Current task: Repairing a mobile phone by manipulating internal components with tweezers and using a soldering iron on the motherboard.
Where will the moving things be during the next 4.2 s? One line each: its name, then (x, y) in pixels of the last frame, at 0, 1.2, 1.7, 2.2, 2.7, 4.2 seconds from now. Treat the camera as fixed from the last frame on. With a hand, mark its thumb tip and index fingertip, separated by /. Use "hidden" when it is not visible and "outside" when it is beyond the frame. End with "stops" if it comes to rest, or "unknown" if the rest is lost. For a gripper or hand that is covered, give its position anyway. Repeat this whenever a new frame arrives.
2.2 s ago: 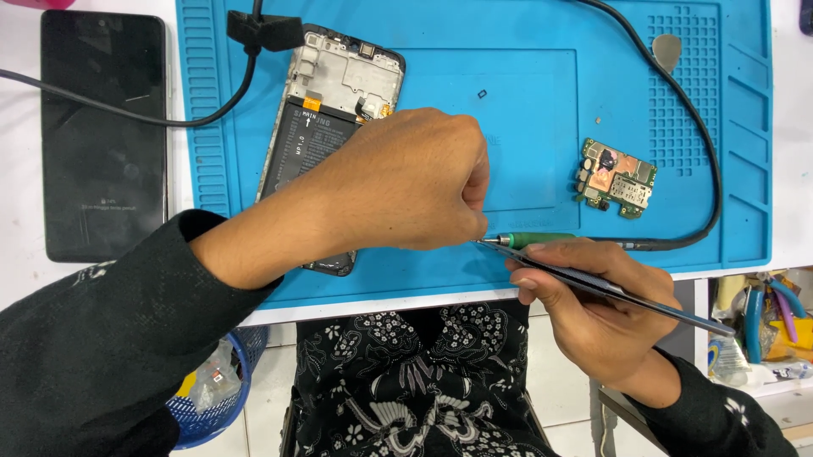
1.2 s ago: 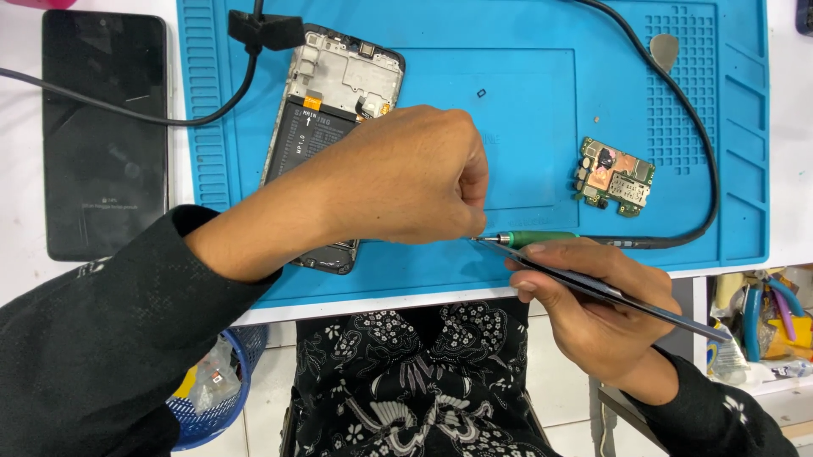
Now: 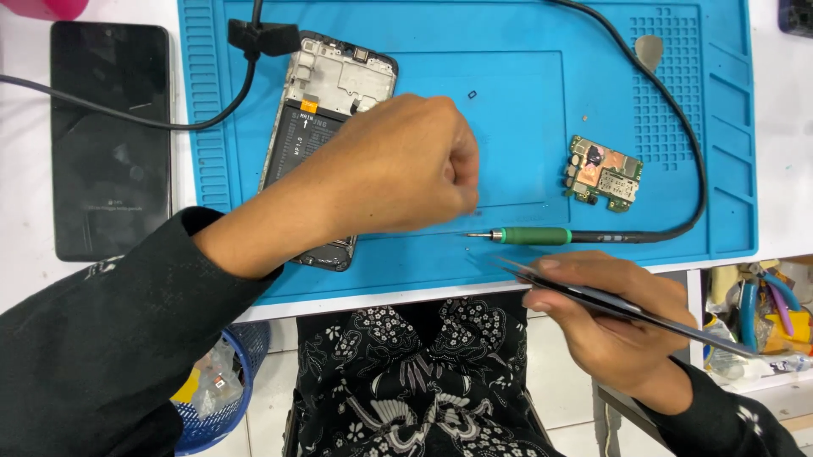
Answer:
metal tweezers: (625, 308) outside (805, 218) outside outside outside
green-handled soldering iron: (553, 236) (553, 236) (553, 236) (553, 236) (545, 240) (623, 242)
pointed soldering tip: (478, 235) (478, 235) (478, 235) (478, 235) (478, 235) (510, 150)
right hand: (528, 294)/(552, 268) (758, 129)/(746, 181) (708, 109)/(735, 151) (674, 150)/(690, 126) (568, 257)/(576, 232) outside

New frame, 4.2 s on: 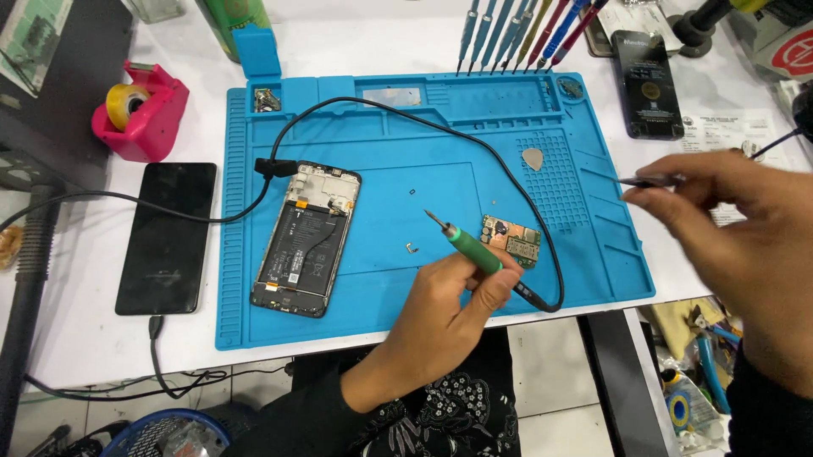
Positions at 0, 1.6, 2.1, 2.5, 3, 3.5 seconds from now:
metal tweezers: (667, 182) hidden hidden hidden (508, 369) (485, 308)
green-handled soldering iron: (483, 258) (795, 126) (645, 252) (559, 323) (478, 391) (437, 339)
pointed soldering tip: (434, 218) hidden hidden hidden (467, 308) (457, 288)
left hand: (511, 276)/(519, 276) (728, 199)/(726, 182) unknown

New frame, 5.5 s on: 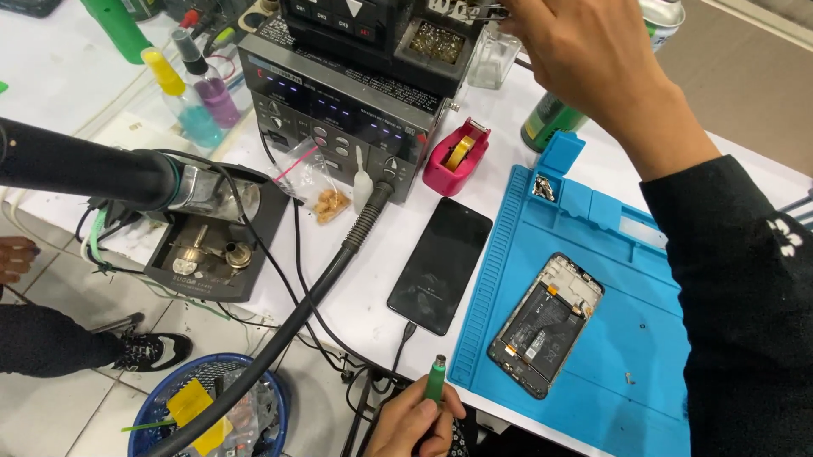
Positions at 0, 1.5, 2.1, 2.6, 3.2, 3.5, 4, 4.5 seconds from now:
metal tweezers: (498, 13) (583, 155) (679, 355) (682, 400) (697, 431) (695, 445) (671, 456) outside
green-handled soldering iron: (434, 385) (435, 366) (537, 403) (572, 419) (588, 440) (592, 448) (594, 456) outside
flat-bladed soldering tip: hidden (521, 123) (603, 330) (609, 367) (645, 413) (653, 423) (650, 438) (667, 440)
left hand: (437, 395)/(459, 413) (442, 381)/(468, 386) (552, 422)/(558, 424) (590, 441)/(587, 439) outside outside outside outside
right hand: (517, 8)/outside (569, 177)/(572, 179) (687, 380)/(666, 355) (665, 416)/(636, 390) (693, 445)/(639, 412) (688, 453)/(643, 439) outside/(634, 446) outside/(647, 454)

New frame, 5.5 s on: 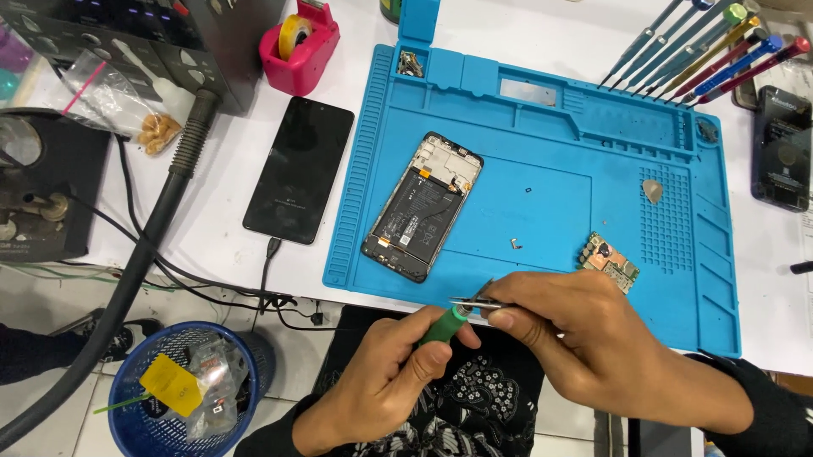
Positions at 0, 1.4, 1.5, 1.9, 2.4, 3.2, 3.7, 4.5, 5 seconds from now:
metal tweezers: (502, 306) (663, 234) stops
green-handled soldering iron: (441, 330) (542, 301) (563, 300) (764, 272) (608, 299) (590, 304) (693, 342) outside outside
flat-bladed soldering tip: (480, 292) (528, 235) (554, 228) (561, 238) (567, 247) (546, 257) (693, 283) outside outside
tiny flex cable component: (514, 244) (514, 244) (514, 244) (514, 244) (514, 244) (510, 247) (500, 235) stops
left hand: (443, 341)/(476, 344) (549, 325)/(554, 330) (567, 326)/(578, 332) (490, 291)/(498, 272) (504, 238)/(501, 237) (499, 230)/(469, 225) (541, 351)/(538, 352) outside (784, 432)/outside
right hand: (497, 315)/(479, 316) (559, 373)/(561, 359) (557, 408)/(549, 343) (724, 337)/(750, 279) (603, 303)/(600, 288) (565, 305)/(580, 297) (656, 385)/(631, 332) outside outside

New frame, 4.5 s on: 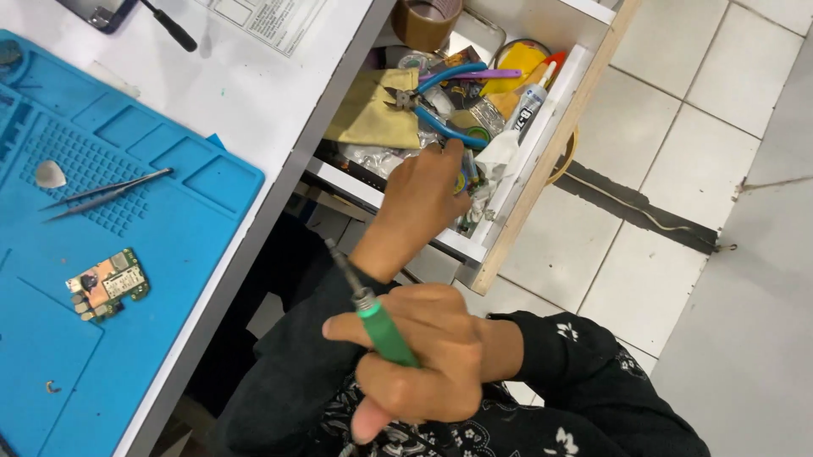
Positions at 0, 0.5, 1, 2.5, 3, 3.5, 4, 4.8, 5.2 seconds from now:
green-handled soldering iron: (391, 343) (391, 275) outside outside outside outside outside outside outside
flat-bladed soldering tip: (343, 264) (115, 333) outside outside outside outside outside outside outside
blue spool of solder wire: (467, 169) (229, 312) outside hidden (249, 452) outside outside stops
tiny flex cable component: (52, 387) (52, 387) (52, 387) (52, 387) (52, 387) (52, 387) (52, 387) (52, 387) (78, 422)
left hand: (451, 190)/(453, 169) (158, 399)/(104, 383) outside (224, 443)/(237, 448) outside outside outside outside outside
right hand: (365, 429)/(361, 364) (349, 353)/(383, 269) outside outside outside outside outside outside outside/(50, 435)

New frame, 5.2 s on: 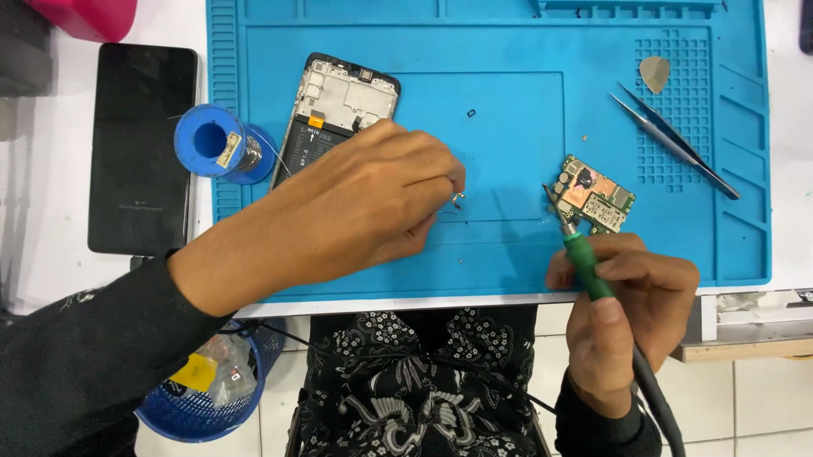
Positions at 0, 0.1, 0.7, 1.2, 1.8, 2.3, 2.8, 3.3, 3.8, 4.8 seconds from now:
green-handled soldering iron: (591, 273) (593, 272) (606, 272) (565, 303) (552, 289) (538, 280) stops
flat-bladed soldering tip: (554, 203) (556, 205) (573, 202) (509, 239) (494, 228) (484, 222) stops
left hand: (430, 208)/(437, 212) (427, 206)/(431, 211) (448, 232)/(439, 231) (441, 210)/(445, 214) (442, 237)/(440, 221) (432, 193)/(437, 218) stops
right hand: (606, 296)/(618, 274) (607, 289)/(616, 272) (618, 289)/(631, 274) (554, 303)/(566, 288) (532, 286)/(542, 269) (517, 276)/(524, 263) (513, 268)/(505, 275) stops

